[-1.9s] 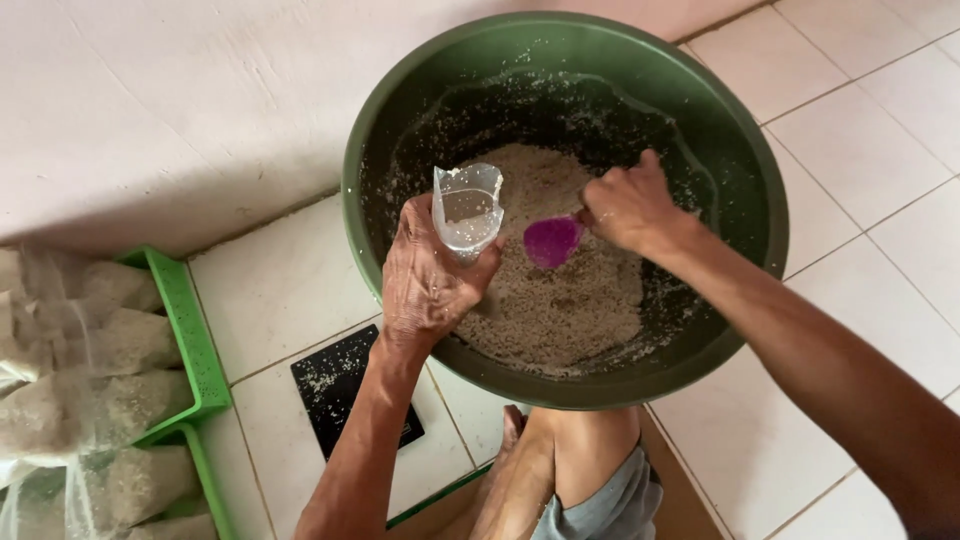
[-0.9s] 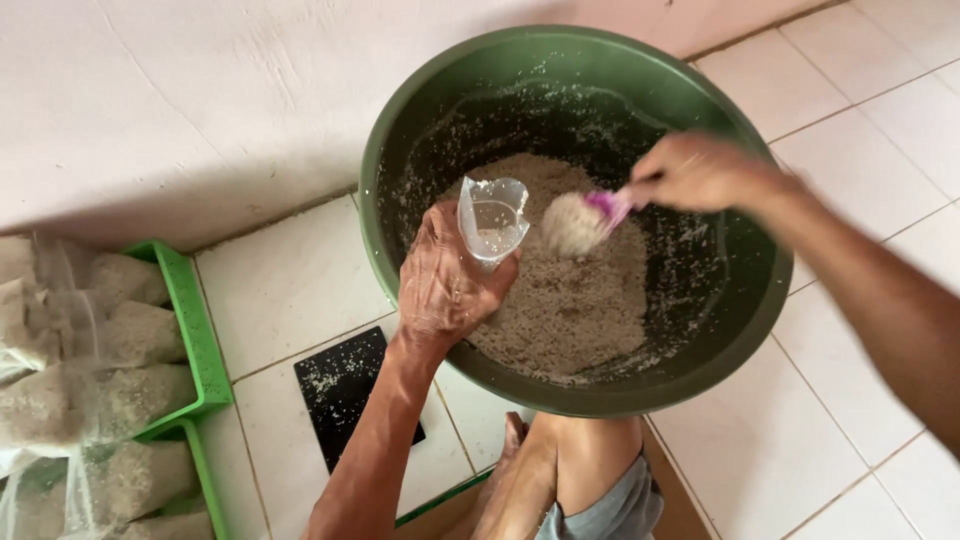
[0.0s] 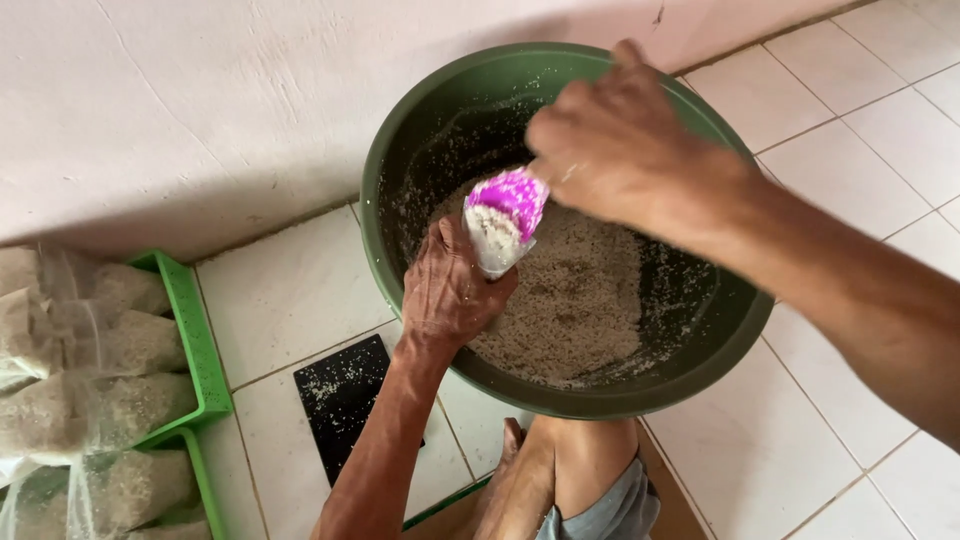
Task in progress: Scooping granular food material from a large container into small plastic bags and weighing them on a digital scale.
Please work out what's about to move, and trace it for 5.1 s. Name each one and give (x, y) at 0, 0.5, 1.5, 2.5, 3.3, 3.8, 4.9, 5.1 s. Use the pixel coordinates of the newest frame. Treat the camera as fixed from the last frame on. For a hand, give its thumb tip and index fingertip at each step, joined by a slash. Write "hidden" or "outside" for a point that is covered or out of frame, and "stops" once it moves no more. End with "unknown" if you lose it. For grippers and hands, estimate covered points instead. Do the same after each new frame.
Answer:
purple plastic scoop: (514, 197) (590, 226) (605, 266) stops
small clear zip bag of grains: (498, 245) (488, 242) (519, 217) (569, 228) (540, 203) (552, 207) (582, 217) (584, 208)
left hand: (507, 267)/(467, 223) (513, 265)/(463, 229) (571, 231)/(504, 192) (609, 291)/(552, 219) (548, 262)/(509, 234) (550, 263)/(511, 236) (595, 285)/(548, 236) (582, 278)/(541, 236)
right hand: (560, 159)/(588, 177) (630, 215)/(636, 223) (506, 310)/(508, 257) (560, 253)/(567, 218) (605, 210)/(606, 202) (605, 216)/(619, 231) (575, 242)/(612, 149) (589, 187)/(638, 142)

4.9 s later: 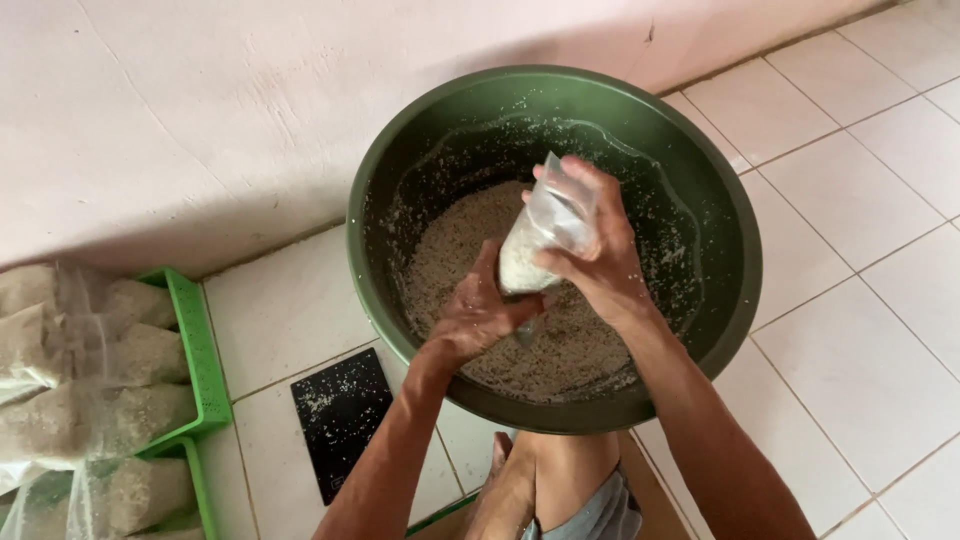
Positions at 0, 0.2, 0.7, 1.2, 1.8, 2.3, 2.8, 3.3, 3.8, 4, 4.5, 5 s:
small clear zip bag of grains: (543, 233) (540, 225) (534, 214) (509, 218) (522, 244) (530, 251) (540, 251) (546, 253) (541, 274) (544, 279) (539, 275) (537, 271)
left hand: (559, 299)/(519, 250) (544, 292)/(507, 251) (554, 300)/(513, 251) (538, 285)/(487, 239) (483, 288)/(480, 275) (514, 270)/(484, 281) (547, 278)/(522, 279) (505, 287)/(472, 289) (471, 263)/(434, 279) (487, 278)/(472, 275) (461, 235)/(449, 226) (472, 239)/(427, 194)
right hand: (527, 259)/(564, 167) (537, 205)/(584, 161) (526, 161)/(559, 176) (497, 190)/(511, 193) (517, 226)/(531, 227) (532, 197)/(560, 208) (539, 202)/(563, 213) (576, 242)/(553, 230) (582, 275)/(616, 265) (580, 281)/(602, 273) (577, 277)/(573, 271) (562, 267)/(534, 256)

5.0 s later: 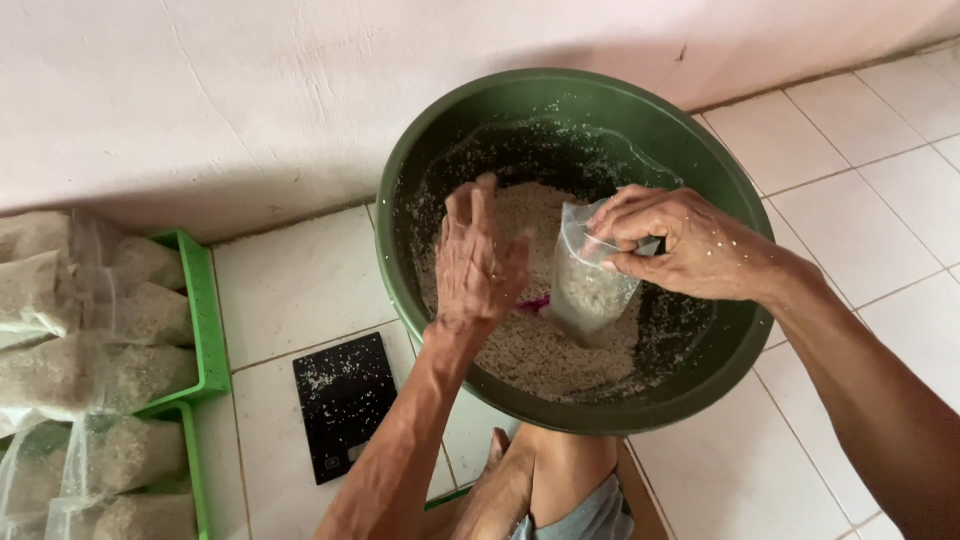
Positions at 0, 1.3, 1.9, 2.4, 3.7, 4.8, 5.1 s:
small clear zip bag of grains: (594, 273) (457, 279) (293, 387) (313, 394) (348, 389) (347, 381) (317, 401)
left hand: (526, 235)/(493, 185) (433, 393)/(410, 286) (302, 424)/(271, 394) (314, 423)/(287, 400) (325, 433)/(294, 399) (316, 425)/(287, 397) (329, 425)/(278, 404)
right hand: (620, 272)/(594, 258) (474, 314)/(460, 299) (289, 386)/(301, 387) (311, 392)/(318, 395) (352, 434)/(351, 388) (318, 424)/(340, 387) (319, 453)/(329, 433)

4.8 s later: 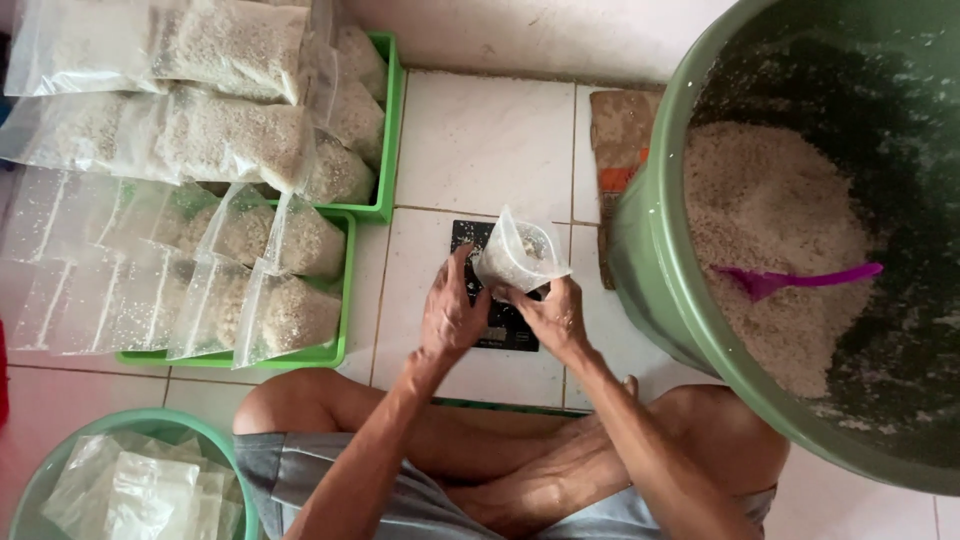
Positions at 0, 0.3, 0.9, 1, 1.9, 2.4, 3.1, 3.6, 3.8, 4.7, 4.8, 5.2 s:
small clear zip bag of grains: (518, 256) (487, 264) (491, 259) (485, 257) (503, 264) stops
left hand: (490, 288)/(476, 249) (510, 295)/(466, 253) (505, 288)/(481, 248) (503, 280)/(474, 251) (505, 299)/(476, 234) (465, 283)/(433, 235) (351, 285)/(352, 285) (355, 284)/(357, 284) (355, 284)/(357, 283) (356, 287)/(357, 287) (358, 286)/(361, 288) (370, 291)/(378, 296)
right hand: (496, 288)/(524, 262) (493, 317)/(505, 302) (495, 298)/(515, 257) (499, 299)/(513, 260) (512, 298)/(529, 261) (541, 301)/(547, 260) (580, 293)/(586, 277) (572, 293)/(578, 279) (571, 294)/(576, 279) (576, 290)/(582, 276) (566, 287)/(575, 285) (569, 297)/(570, 282)

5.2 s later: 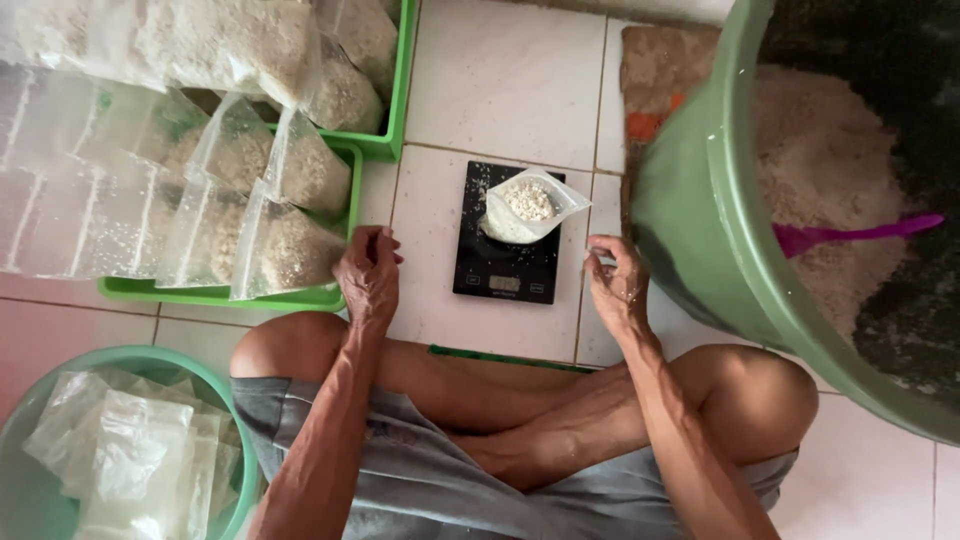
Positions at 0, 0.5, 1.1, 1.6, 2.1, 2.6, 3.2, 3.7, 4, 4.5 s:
purple plastic scoop: (831, 235) (831, 235) (831, 235) (794, 245) (797, 244) (801, 243) (810, 241) stops
small clear zip bag of grains: (526, 207) (519, 210) (524, 208) (524, 208) (524, 208) (524, 208) (524, 208) (526, 206) (534, 206) (591, 276)
left hand: (382, 230)/(390, 236) (495, 213)/(487, 183) (406, 262)/(404, 258) (538, 358)/(549, 341) (529, 362)/(536, 341) (532, 359)/(535, 348) (475, 293)/(479, 273) (496, 193)/(498, 182) (507, 169)/(500, 186) (551, 235)/(536, 269)
right hand: (589, 254)/(591, 239) (571, 214)/(578, 184) (867, 225)/(875, 187) (826, 250)/(820, 242) unknown

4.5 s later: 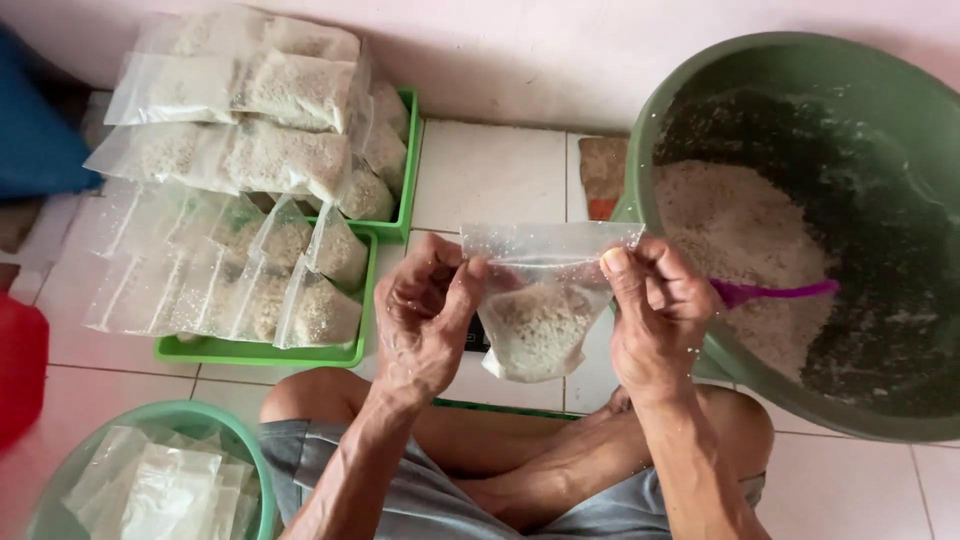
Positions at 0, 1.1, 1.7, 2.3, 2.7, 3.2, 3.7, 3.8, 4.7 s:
small clear zip bag of grains: (542, 303) (539, 259) (523, 279) (514, 261) (520, 269) (518, 276) (518, 276) (518, 276) (518, 267)
left hand: (491, 258)/(487, 284) (552, 327)/(521, 296) (531, 347)/(503, 295) (513, 277)/(488, 268) (508, 286)/(497, 239) (464, 291)/(449, 258) (385, 277)/(378, 267) (383, 278)/(376, 269) (490, 247)/(493, 255)
right hand: (612, 253)/(615, 279) (543, 302)/(559, 275) (581, 268)/(577, 261) (551, 250)/(550, 256) (541, 253)/(549, 225) (536, 278)/(534, 238) (582, 292)/(588, 265) (584, 291)/(590, 268) (567, 247)/(553, 239)

